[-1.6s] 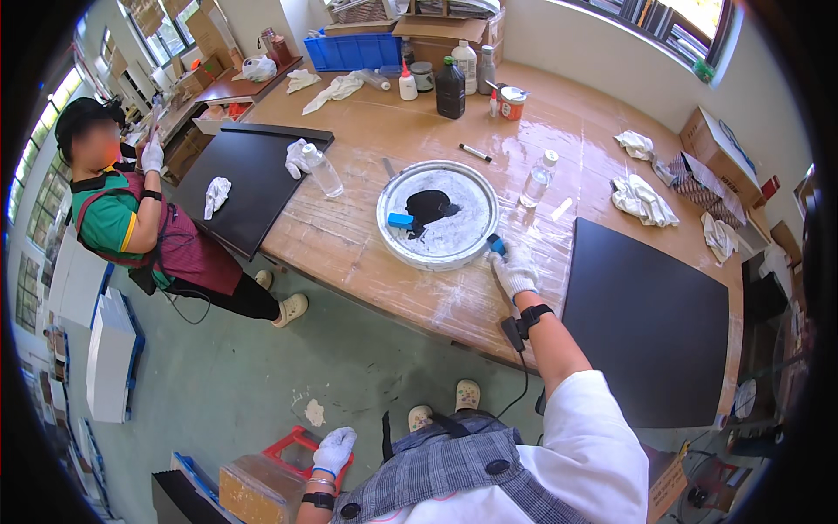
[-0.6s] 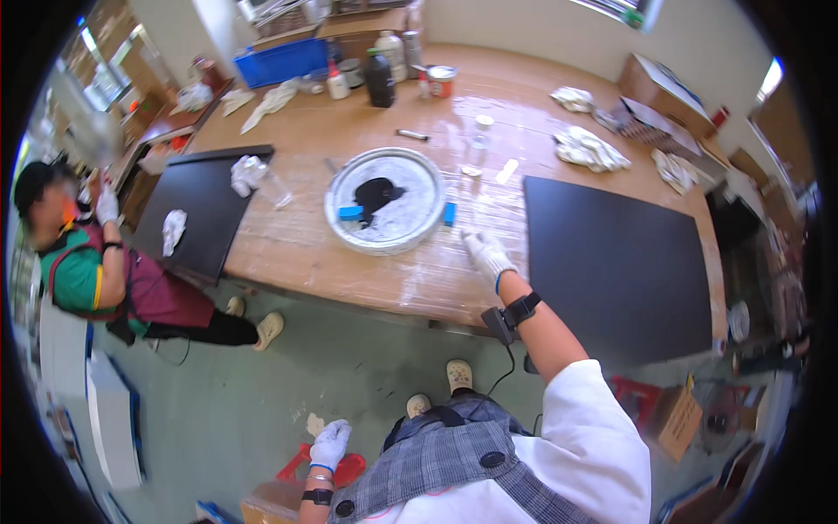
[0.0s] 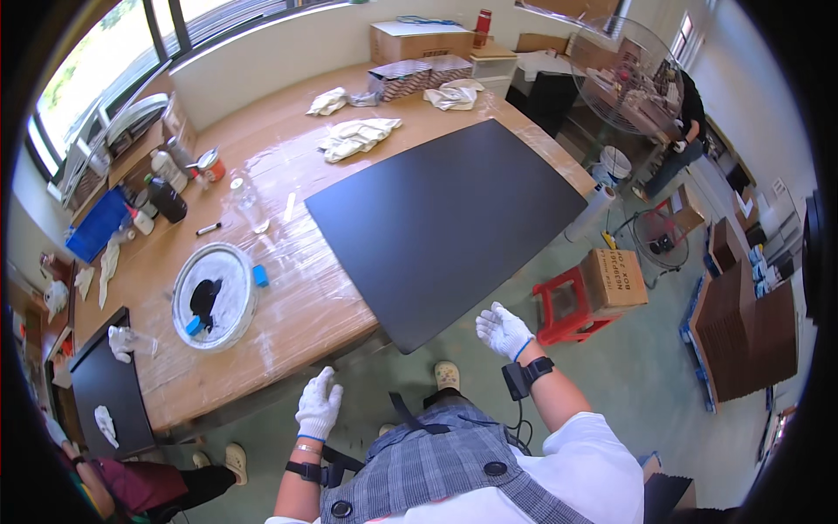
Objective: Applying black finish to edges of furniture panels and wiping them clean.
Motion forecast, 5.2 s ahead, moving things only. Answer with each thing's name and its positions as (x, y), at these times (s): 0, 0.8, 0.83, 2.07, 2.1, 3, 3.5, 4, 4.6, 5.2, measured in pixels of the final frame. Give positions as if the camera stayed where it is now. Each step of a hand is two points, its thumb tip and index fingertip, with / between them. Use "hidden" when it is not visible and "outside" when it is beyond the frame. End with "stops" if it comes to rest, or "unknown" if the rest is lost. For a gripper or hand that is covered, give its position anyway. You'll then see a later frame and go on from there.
large black furniture panel: (439, 220) (444, 223) (445, 220) (394, 85) (390, 85) (395, 95) (367, 117) (407, 159) (451, 258) (454, 250)
left hand: (338, 392)/(328, 369) (371, 354)/(364, 321) (370, 349)/(364, 317) (251, 132)/(240, 133) (243, 138)/(232, 138) (240, 112)/(224, 126) (242, 198)/(235, 189) (296, 176)/(289, 193) (328, 305)/(327, 314) (332, 305)/(326, 318)
right hand: (496, 301)/(482, 311) (505, 267)/(494, 267) (508, 262)/(496, 263) (286, 99)/(284, 49) (262, 110)/(256, 58) (520, 35)/(529, 21) (516, 80)/(514, 85) (548, 94)/(546, 108) (545, 161)/(551, 170) (536, 168)/(540, 178)

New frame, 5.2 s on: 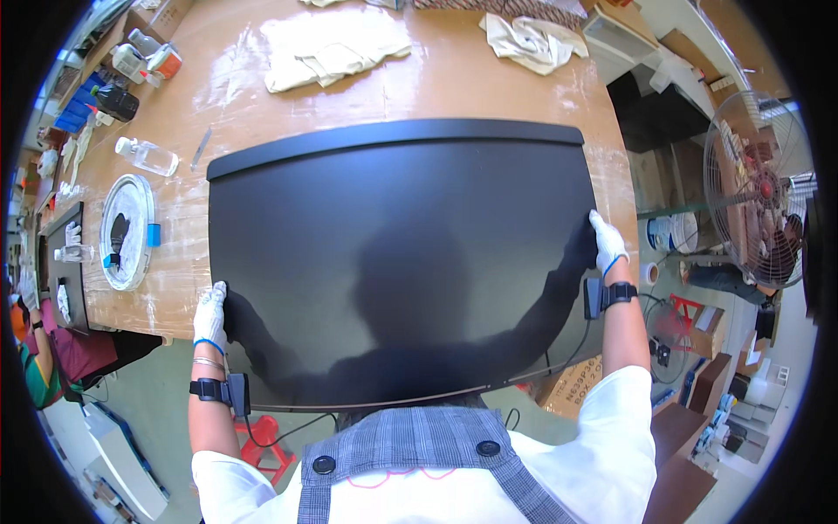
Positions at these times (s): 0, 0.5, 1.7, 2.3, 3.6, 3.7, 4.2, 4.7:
large black furniture panel: (406, 259) (414, 275) (423, 265) (369, 274) outside outside outside outside
left hand: (220, 283)/(222, 283) (211, 274)/(214, 277) (205, 267)/(205, 274) (211, 324)/(224, 322) outside outside outside outside
right hand: (590, 211)/(589, 221) (592, 211)/(589, 211) (598, 211)/(588, 207) (598, 201)/(581, 199) (136, 442)/(142, 438) (145, 462)/(150, 457) (181, 521)/(183, 515) outside

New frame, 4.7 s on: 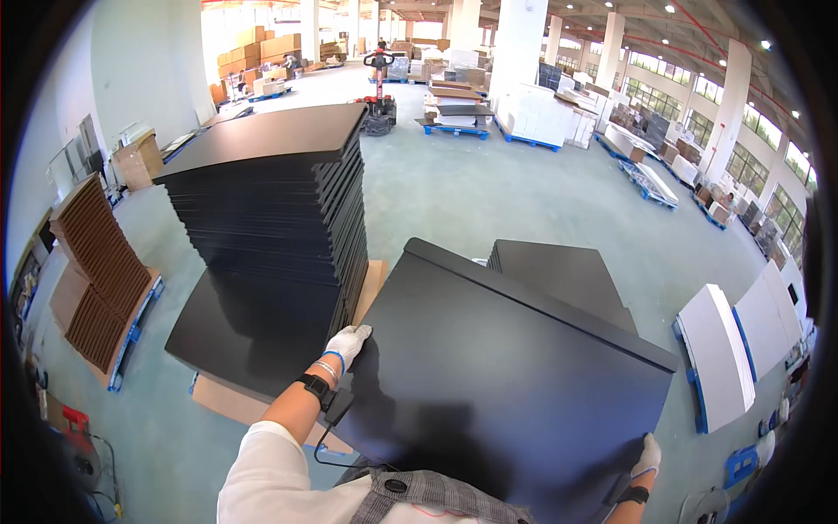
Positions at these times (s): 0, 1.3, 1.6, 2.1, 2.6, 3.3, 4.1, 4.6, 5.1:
large black furniture panel: (498, 386) (503, 194) (510, 189) (542, 192) (569, 209) (557, 263) (552, 291) (551, 294) (553, 298)
left hand: (369, 325)/(367, 334) (423, 159)/(418, 166) (446, 146)/(444, 153) (509, 145)/(507, 150) (572, 164)/(570, 170) (613, 239)/(611, 244) (611, 281)/(609, 285) (612, 285)/(612, 287) (602, 253)/(598, 257)
right hand: (650, 434)/(646, 433) (587, 217)/(591, 227) (579, 216)/(582, 227) (588, 229)/(589, 243) (575, 241)/(571, 253) (501, 270)/(491, 276) (497, 289)/(480, 292) (471, 268)/(463, 266) (476, 259)/(472, 261)

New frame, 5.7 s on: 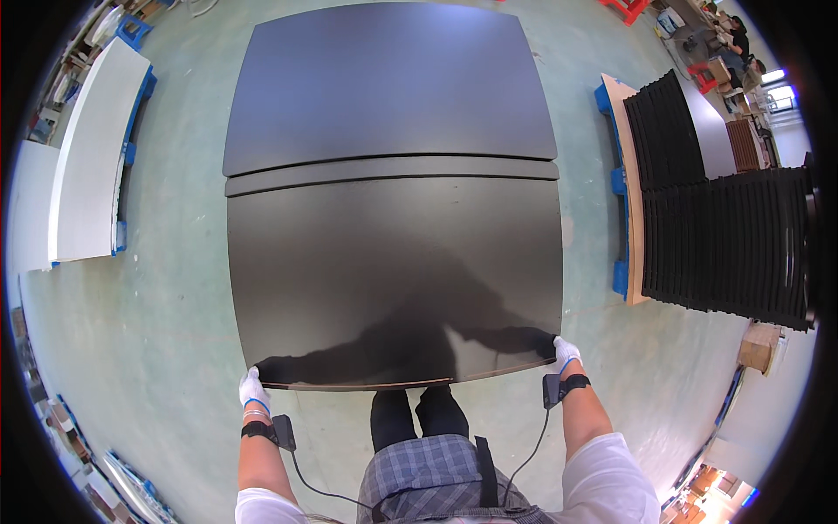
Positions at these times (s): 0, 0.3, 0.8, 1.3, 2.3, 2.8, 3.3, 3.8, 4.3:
white work glove: hidden hidden hidden (395, 386) outside (644, 506) (683, 467) (733, 386) (743, 314)
left hand: (249, 365)/(254, 364) (252, 345)/(247, 346) (252, 345)/(249, 346) (418, 369)/(434, 354) unknown
right hand: (556, 337)/(550, 342) (560, 316)/(563, 323) (560, 316)/(564, 320) (484, 343)/(470, 322) (669, 513)/(654, 522) (668, 501)/(653, 504) (702, 463)/(689, 466) (748, 372)/(736, 380) (754, 288)/(745, 302)

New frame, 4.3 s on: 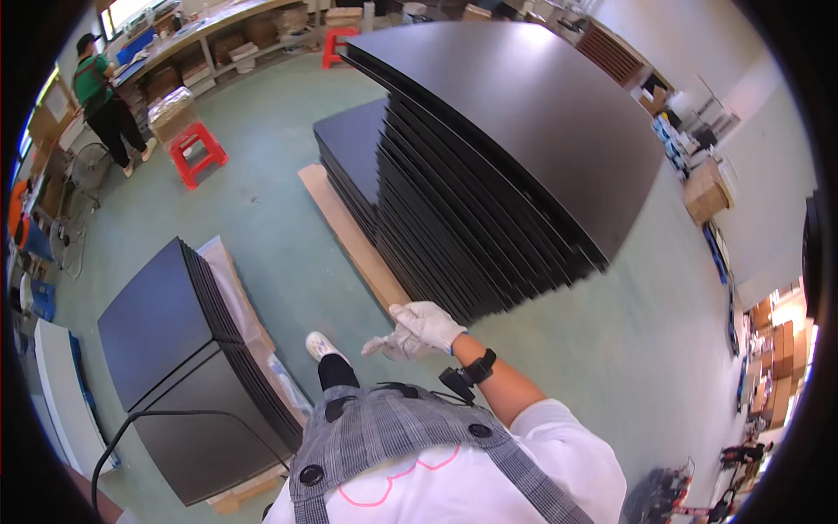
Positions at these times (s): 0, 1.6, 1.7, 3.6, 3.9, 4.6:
white work glove: (398, 345) (248, 116) (248, 114) (313, 62) (309, 68) (309, 71)
left hand: (264, 392)/(267, 390) (109, 54)/(124, 50) (107, 50)/(122, 45) unknown
right hand: (395, 307)/(401, 326) (247, 99)/(254, 110) (246, 97)/(252, 109) (329, 54)/(321, 60) (327, 61)/(318, 68) (327, 66)/(317, 72)

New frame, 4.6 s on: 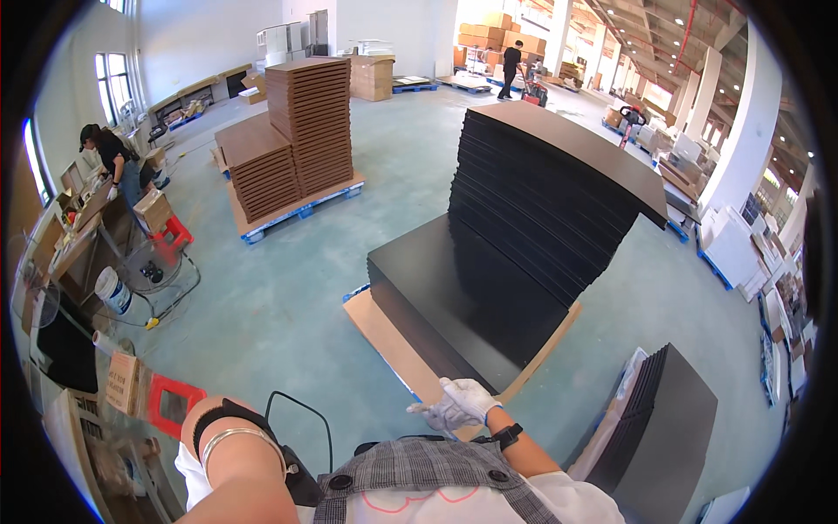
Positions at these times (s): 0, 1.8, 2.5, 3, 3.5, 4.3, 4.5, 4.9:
white work glove: (443, 414) (437, 418) (399, 377) (383, 391) (336, 375) (317, 300) (325, 285) (335, 233)
right hand: (443, 381)/(446, 398) (437, 384)/(438, 402) (427, 328)/(414, 348) (408, 344)/(397, 366) (383, 356)/(392, 358) (318, 321)/(326, 324) (321, 301)/(325, 298) (331, 264)/(337, 265)

